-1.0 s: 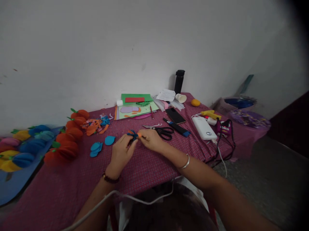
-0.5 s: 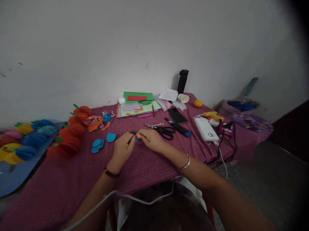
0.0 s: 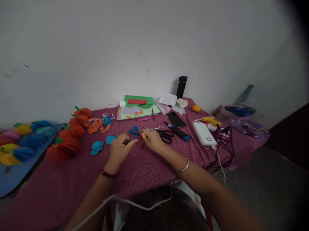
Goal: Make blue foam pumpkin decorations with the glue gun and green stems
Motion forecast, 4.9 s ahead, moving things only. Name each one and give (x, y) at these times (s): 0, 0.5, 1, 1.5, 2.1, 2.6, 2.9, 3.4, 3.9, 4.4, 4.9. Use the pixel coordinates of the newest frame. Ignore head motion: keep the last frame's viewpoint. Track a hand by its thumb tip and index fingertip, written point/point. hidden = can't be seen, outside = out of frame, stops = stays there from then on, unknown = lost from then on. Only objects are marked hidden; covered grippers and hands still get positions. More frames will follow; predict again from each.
blue foam pumpkin with orange stem: (136, 132) (134, 135) (133, 137) (130, 133) (132, 137) (133, 138) (135, 137) (138, 137) (138, 136) (139, 135) (137, 134)
left hand: (133, 138)/(128, 145) (132, 138)/(134, 138) (133, 138)/(132, 139) (130, 136)/(129, 137) (132, 139)/(132, 141) (134, 140)/(137, 144) (135, 139)/(136, 143) (136, 140)/(136, 141) (128, 134)/(124, 136) (137, 141)/(135, 143) (137, 139)/(134, 142)
right hand: (141, 136)/(142, 139) (139, 140)/(139, 141) (140, 135)/(135, 128) (139, 136)/(135, 130) (139, 132)/(135, 140) (140, 135)/(138, 141) (137, 136)/(138, 137) (139, 139)/(139, 139) (142, 137)/(143, 138) (142, 137)/(143, 138) (139, 137)/(138, 131)

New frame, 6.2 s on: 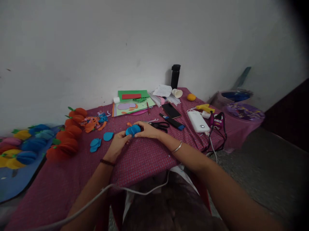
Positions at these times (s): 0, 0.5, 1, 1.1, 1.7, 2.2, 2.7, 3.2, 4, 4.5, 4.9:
left hand: (133, 135)/(131, 138) (133, 135)/(131, 138) (133, 135)/(130, 138) (133, 135)/(130, 138) (133, 135)/(130, 138) (134, 137)/(132, 141) (131, 138)/(132, 137) (126, 133)/(126, 132) (127, 134)/(127, 133) (130, 135)/(130, 133) (132, 136)/(131, 137)
right hand: (134, 137)/(133, 127) (134, 137)/(132, 127) (134, 136)/(133, 127) (135, 136)/(133, 127) (136, 134)/(135, 129) (138, 132)/(137, 131) (138, 134)/(137, 134) (140, 131)/(137, 123) (141, 134)/(141, 135) stops

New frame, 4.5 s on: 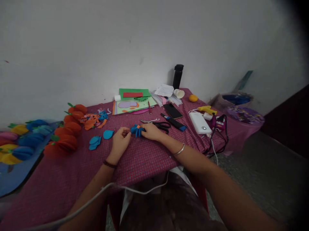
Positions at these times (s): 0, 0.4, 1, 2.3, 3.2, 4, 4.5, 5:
blue foam pumpkin with orange stem: (138, 131) (139, 131) (138, 131) (134, 131) (132, 130) (131, 131) (132, 133) (132, 134)
left hand: (130, 134)/(131, 132) (133, 135)/(132, 136) (134, 135)/(133, 135) (131, 133)/(129, 132) (132, 134)/(131, 135) (127, 134)/(128, 132) (130, 135)/(131, 134) (103, 127)/(105, 128)
right hand: (141, 131)/(141, 133) (141, 132)/(142, 133) (140, 132)/(141, 133) (139, 133)/(139, 133) (137, 135)/(138, 134) (139, 128)/(139, 129) (138, 134)/(136, 128) (145, 131)/(139, 125)

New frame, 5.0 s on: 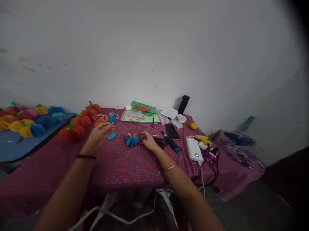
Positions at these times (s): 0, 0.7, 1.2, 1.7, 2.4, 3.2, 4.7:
blue foam pumpkin with orange stem: (132, 140) (134, 139) (67, 144) (50, 151) stops
left hand: (112, 126)/(113, 127) (131, 142)/(132, 140) (64, 149)/(69, 145) (46, 157)/(43, 155) (30, 158)/(31, 160) (27, 165)/(32, 161) (25, 166)/(32, 161)
right hand: (144, 141)/(140, 134) (142, 140)/(140, 141) (141, 141)/(140, 141) stops

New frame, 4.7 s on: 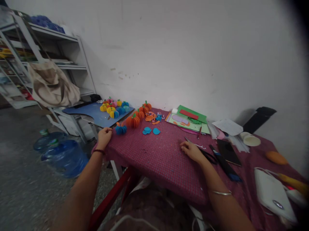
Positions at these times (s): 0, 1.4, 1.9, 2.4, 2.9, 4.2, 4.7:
blue foam pumpkin with orange stem: (121, 129) (121, 128) (159, 127) (179, 133) (179, 133) (180, 138) (179, 139)
left hand: (111, 132)/(113, 131) (117, 132)/(117, 133) (155, 129)/(152, 132) (177, 134)/(173, 136) (177, 136)/(174, 137) (177, 138)/(175, 137) (178, 140)/(176, 138)
right hand: (182, 148)/(180, 147) (182, 148)/(180, 147) (183, 140)/(182, 139) (181, 140)/(185, 136) (185, 137)/(184, 137) (182, 142)/(183, 143) (183, 142)/(182, 143)

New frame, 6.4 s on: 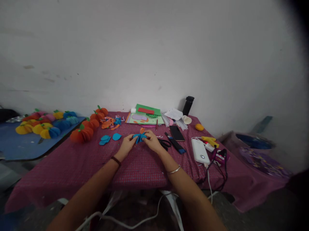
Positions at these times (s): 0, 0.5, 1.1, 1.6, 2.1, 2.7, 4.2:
blue foam pumpkin with orange stem: (140, 137) (140, 135) (136, 141) (134, 145) (136, 146) (138, 143) (139, 142)
left hand: (138, 136)/(138, 139) (136, 138)/(135, 136) (134, 143)/(134, 143) (132, 145)/(133, 147) (133, 141)/(131, 138) (133, 144)/(134, 143) (133, 148)/(139, 147)

